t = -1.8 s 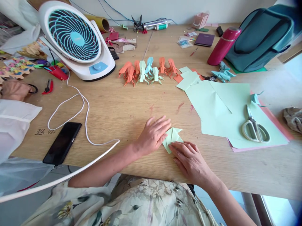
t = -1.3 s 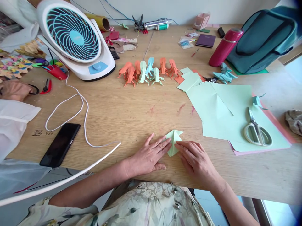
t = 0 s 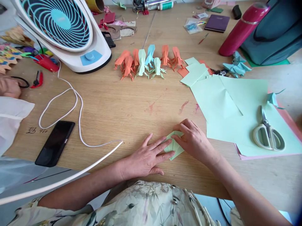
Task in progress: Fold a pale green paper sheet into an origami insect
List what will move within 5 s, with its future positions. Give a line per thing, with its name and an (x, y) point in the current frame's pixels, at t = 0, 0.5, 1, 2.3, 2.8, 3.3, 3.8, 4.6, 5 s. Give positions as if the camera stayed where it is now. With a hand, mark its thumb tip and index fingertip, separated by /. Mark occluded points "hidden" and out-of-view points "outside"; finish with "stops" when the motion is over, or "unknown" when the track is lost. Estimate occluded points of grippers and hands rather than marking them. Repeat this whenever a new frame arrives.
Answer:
folded pale green origami paper: (175, 145) (174, 148) (179, 147) (180, 145) (182, 143) (180, 145) (177, 137) (180, 141) (182, 139)
left hand: (164, 174)/(175, 154) (172, 140)/(169, 141) (177, 139)/(171, 144) (179, 138)/(172, 141) (175, 138)/(169, 141) (182, 143)/(174, 141) (182, 141)/(176, 137) (180, 146)/(180, 142) (179, 148)/(180, 144)
right hand: (174, 134)/(174, 132) (175, 137)/(178, 138) (178, 140)/(180, 144) (181, 130)/(184, 134) (186, 127)/(186, 133) (183, 130)/(183, 133) (181, 132)/(182, 136) (185, 129)/(187, 135) (190, 125)/(192, 133)

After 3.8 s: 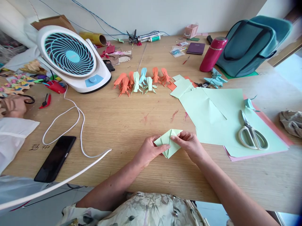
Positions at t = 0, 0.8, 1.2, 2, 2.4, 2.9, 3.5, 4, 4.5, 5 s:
folded pale green origami paper: (169, 143) (172, 147) (174, 144) (172, 144) (167, 138) (155, 126) stops
left hand: (172, 146)/(169, 143) (173, 151)/(173, 147) (173, 153)/(174, 150) (169, 153)/(168, 152) (167, 147)/(164, 149) (159, 134)/(159, 134) (158, 136)/(158, 135) (158, 135)/(158, 135) (158, 135)/(155, 137) (157, 137)/(154, 139)
right hand: (171, 137)/(174, 142) (174, 134)/(178, 141) (177, 130)/(182, 138) (175, 135)/(177, 140) (166, 139)/(167, 136) (152, 132)/(156, 133) (155, 132)/(157, 136) (154, 132)/(155, 135) (152, 132)/(154, 135) (152, 133)/(154, 137)

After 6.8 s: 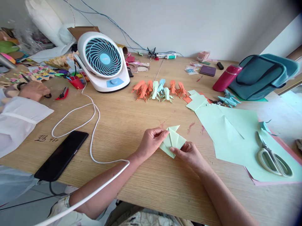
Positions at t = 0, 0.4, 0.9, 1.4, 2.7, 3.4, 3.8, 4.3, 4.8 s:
folded pale green origami paper: (172, 141) (171, 141) (168, 142) (169, 143) (170, 160) (171, 158) (171, 157) (169, 159) (169, 160)
left hand: (170, 132)/(165, 141) (167, 131)/(161, 141) (167, 129)/(161, 138) (169, 130)/(159, 139) (173, 146)/(170, 147) (169, 161)/(172, 154) (168, 164)/(173, 153) (163, 161)/(171, 148) (164, 170)/(171, 150)
right hand: (169, 150)/(180, 156) (169, 151)/(177, 158) (169, 153)/(179, 159) (169, 153)/(182, 161) (178, 151)/(176, 151) (173, 159)/(171, 154) (172, 161)/(172, 153) (175, 153)/(170, 148) (175, 153)/(168, 147)

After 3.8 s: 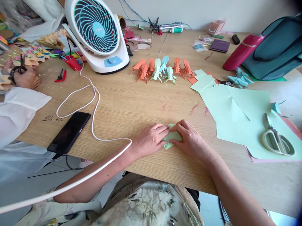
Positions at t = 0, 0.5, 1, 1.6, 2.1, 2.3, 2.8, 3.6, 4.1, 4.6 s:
left hand: (168, 142)/(173, 132) (163, 139)/(171, 127) (164, 147)/(171, 130) (163, 155)/(172, 134) (163, 157)/(172, 133) (163, 158)/(172, 134) (159, 160)/(170, 138) (157, 163)/(168, 147) (157, 164)/(167, 148) (158, 158)/(166, 148)
right hand: (172, 139)/(172, 132) (175, 132)/(170, 127) stops

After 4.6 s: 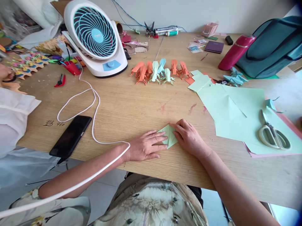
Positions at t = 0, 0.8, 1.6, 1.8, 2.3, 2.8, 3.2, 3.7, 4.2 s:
folded pale green origami paper: (168, 136) (168, 136) (171, 134) (170, 134) (171, 135) (172, 136) (172, 135) (170, 134) (180, 129)
left hand: (160, 157)/(167, 147) (160, 151)/(166, 137) (165, 145)/(170, 132) (166, 143)/(170, 128) (166, 143)/(175, 131) (163, 139)/(174, 131) (164, 140)/(173, 131) (173, 134)/(169, 126) (189, 123)/(180, 119)
right hand: (175, 131)/(168, 126) (178, 142)/(168, 135) (174, 151)/(164, 144) (173, 152)/(165, 145) (175, 151)/(164, 142) (176, 157)/(163, 146) (165, 161)/(163, 146) (173, 161)/(166, 147) (194, 118)/(188, 108)

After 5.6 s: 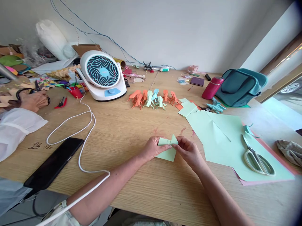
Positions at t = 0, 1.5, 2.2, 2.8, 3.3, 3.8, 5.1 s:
folded pale green origami paper: (168, 149) (167, 147) (165, 144) (165, 143) (164, 143) (163, 144) (164, 148)
left hand: (173, 147)/(169, 147) (172, 146)/(169, 148) (168, 140)/(167, 145) (170, 142)/(168, 144) (169, 143)/(167, 143) (168, 143)/(167, 143) (170, 149)/(165, 150)
right hand: (171, 145)/(173, 144) (174, 143)/(174, 140) (173, 145)/(174, 143) (173, 146)/(173, 145) (176, 144)/(172, 141) (173, 143)/(173, 137) (171, 145)/(174, 148)

